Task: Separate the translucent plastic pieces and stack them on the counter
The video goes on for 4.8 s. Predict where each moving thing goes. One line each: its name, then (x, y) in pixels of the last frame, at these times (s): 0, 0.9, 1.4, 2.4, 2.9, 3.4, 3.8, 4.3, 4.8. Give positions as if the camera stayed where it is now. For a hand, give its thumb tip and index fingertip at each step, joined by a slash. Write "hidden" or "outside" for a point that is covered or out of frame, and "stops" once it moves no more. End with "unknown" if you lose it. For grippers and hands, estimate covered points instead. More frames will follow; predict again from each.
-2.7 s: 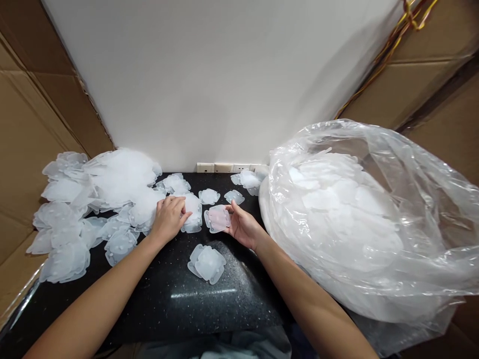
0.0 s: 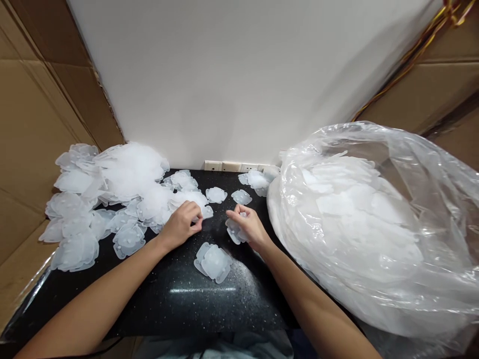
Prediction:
translucent plastic piece: (235, 233) (232, 246) (232, 246) (232, 246) (232, 246) hidden hidden hidden hidden
translucent plastic piece: (237, 225) (213, 228) (209, 257) (209, 257) hidden hidden hidden hidden hidden
translucent plastic piece: hidden hidden (194, 205) (231, 210) (225, 214) (222, 252) hidden hidden hidden
translucent plastic piece: hidden hidden hidden (203, 212) (208, 227) (215, 258) hidden hidden hidden
translucent plastic piece: (242, 196) (242, 196) (242, 196) (242, 196) (242, 196) (242, 196) (238, 194) (205, 224) (203, 218)
left hand: (199, 218)/(199, 222) (195, 209)/(199, 202) (194, 207)/(197, 208) (197, 213)/(194, 219) (205, 213)/(203, 210) (202, 215)/(200, 214) (196, 213)/(200, 215) (204, 218)/(205, 209) (192, 202)/(202, 205)
right hand: (226, 210)/(237, 218) (218, 226)/(216, 225) (221, 214)/(216, 212) (236, 203)/(237, 209) (234, 203)/(228, 203) (219, 233)/(217, 229) (240, 200)/(234, 200) (217, 200)/(215, 198) (222, 198)/(223, 205)

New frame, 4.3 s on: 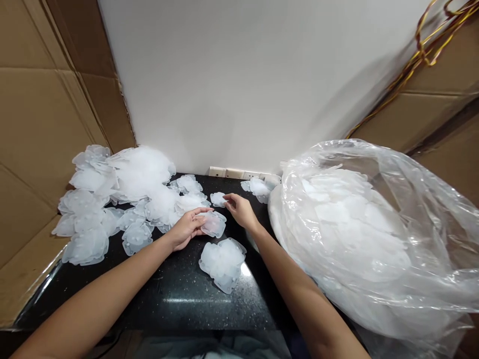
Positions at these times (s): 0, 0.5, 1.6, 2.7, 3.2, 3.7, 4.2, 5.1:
translucent plastic piece: (213, 224) (211, 219) (207, 210) (207, 211) (223, 244) (223, 244) hidden hidden
translucent plastic piece: (219, 199) (221, 202) (236, 217) (232, 245) hidden hidden hidden hidden
translucent plastic piece: hidden hidden (226, 202) (226, 202) (223, 203) (224, 215) (226, 213) (225, 243)
left hand: (212, 218)/(213, 211) (201, 204)/(210, 207) (200, 203)/(205, 201) (200, 201)/(205, 199) (224, 241)/(233, 235) (201, 217)/(205, 217) (188, 196)/(185, 199) (198, 205)/(203, 195)
right hand: (223, 203)/(220, 202) (227, 202)/(228, 208) (241, 210)/(245, 213) (236, 223)/(230, 222) (227, 220)/(218, 215) (232, 216)/(233, 206) (234, 217)/(234, 204) (233, 223)/(227, 221)

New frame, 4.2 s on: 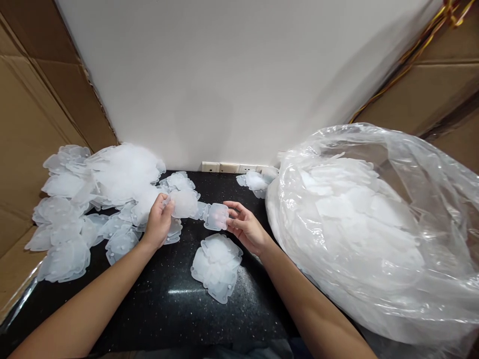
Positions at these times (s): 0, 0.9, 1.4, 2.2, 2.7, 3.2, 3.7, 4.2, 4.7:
translucent plastic piece: (216, 216) (216, 249) hidden hidden hidden hidden hidden hidden hidden
small stack of translucent plastic pieces: (183, 203) (191, 212) (198, 219) (196, 217) (195, 218) (202, 228) (199, 227) (198, 226) (196, 220)
translucent plastic piece: hidden hidden (204, 218) (222, 234) (216, 256) hidden hidden hidden hidden
translucent plastic piece: hidden hidden hidden hidden hidden (206, 226) (216, 216) (216, 216) (224, 260)
left hand: (175, 199)/(171, 202) (186, 209)/(192, 196) (190, 207)/(200, 200) (187, 208)/(199, 198) (181, 201)/(200, 198) (188, 206)/(209, 209) (185, 204)/(208, 208) (185, 204)/(207, 207) (178, 200)/(201, 201)
right hand: (225, 220)/(226, 205) (224, 227)/(218, 224) (217, 221)/(215, 216) (219, 225)/(228, 226) (224, 218)/(222, 220) (216, 219)/(220, 223) (226, 210)/(232, 217) (227, 210)/(232, 215) (212, 248)/(219, 248)

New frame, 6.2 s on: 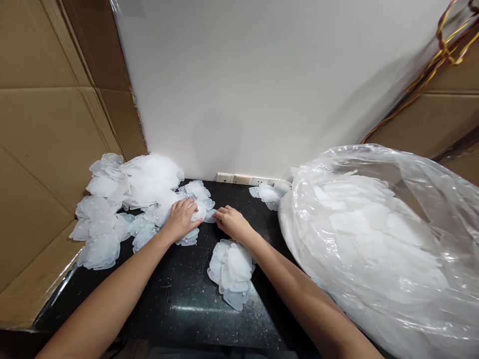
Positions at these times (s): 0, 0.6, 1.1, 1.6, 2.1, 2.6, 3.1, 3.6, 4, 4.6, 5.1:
translucent plastic piece: (210, 215) (230, 226) (231, 250) hidden hidden hidden hidden hidden hidden hidden hidden
thick stack of translucent plastic pieces: (192, 209) (191, 209) (200, 207) (219, 221) (215, 222) (211, 216) (209, 212) (209, 215) (215, 220) (206, 214) (203, 209)
translucent plastic piece: hidden hidden hidden hidden hidden (229, 214) (234, 212) (232, 254) hidden hidden hidden
translucent plastic piece: hidden hidden hidden hidden hidden hidden hidden hidden (224, 221) (233, 224) (236, 215)
left hand: (201, 220)/(199, 215) (197, 209)/(202, 204) (201, 199)/(198, 198) (220, 231)/(221, 206) (213, 226)/(215, 200) (212, 223)/(209, 197) (212, 217)/(205, 195) (216, 218)/(209, 201) (216, 217)/(215, 204) (207, 212)/(205, 200) (198, 206)/(202, 196)
right hand: (217, 222)/(215, 224) (244, 209)/(230, 215) (233, 231)/(232, 232) (229, 227)/(229, 210) (225, 223)/(221, 219) (243, 216)/(235, 214) (241, 213)/(243, 211) (230, 228)/(230, 221) (232, 219)/(237, 223) (246, 209)/(247, 217) (245, 213)/(250, 206)

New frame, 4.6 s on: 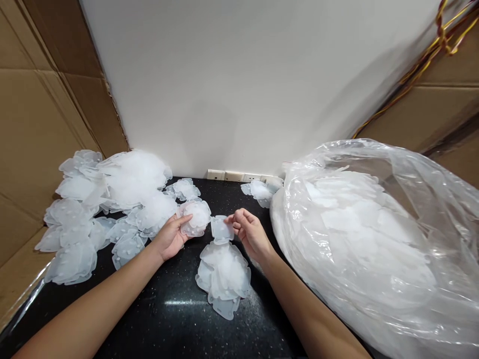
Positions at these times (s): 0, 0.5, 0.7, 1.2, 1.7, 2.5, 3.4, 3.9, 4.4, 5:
translucent plastic piece: (222, 228) (225, 218) (225, 218) (227, 218) (225, 230) (225, 263) hidden hidden hidden hidden
translucent plastic piece: hidden hidden hidden hidden hidden (215, 225) (225, 220) (225, 220) (226, 227) (222, 262)
left hand: (194, 215)/(193, 202) (185, 209)/(189, 197) (184, 209)/(190, 200) (182, 208)/(189, 199) (185, 218)/(191, 199) (205, 225)/(202, 201) (191, 212)/(191, 199) (196, 220)/(193, 199) (196, 217)/(193, 199) (203, 218)/(201, 202)
right hand: (235, 212)/(237, 220) (234, 216)/(240, 207) (236, 215)/(240, 208) (238, 215)/(241, 208) (235, 218)/(234, 213) (215, 236)/(213, 218) (235, 214)/(233, 212) (238, 211)/(233, 212) (238, 210)/(232, 219) (222, 226)/(223, 228)

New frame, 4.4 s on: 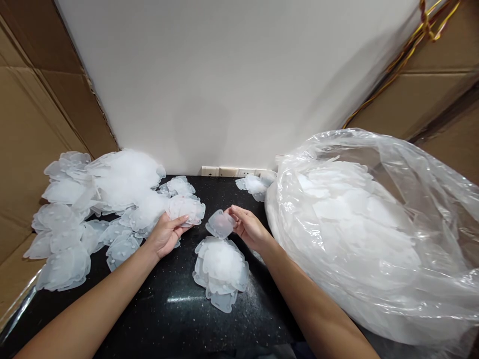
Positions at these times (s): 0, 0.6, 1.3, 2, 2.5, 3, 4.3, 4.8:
translucent plastic piece: (220, 223) (218, 258) hidden hidden hidden hidden hidden hidden
translucent plastic piece: hidden (205, 216) (223, 211) (222, 213) (223, 226) (221, 254) hidden hidden
translucent plastic piece: hidden hidden hidden hidden hidden (211, 219) (223, 213) (223, 231)
right hand: (231, 206)/(226, 216) (216, 223)/(217, 225) (237, 199)/(231, 206) (238, 199)/(230, 206) (238, 199)/(228, 216) (217, 224)/(212, 221) (239, 200)/(226, 204) (239, 197)/(225, 217)

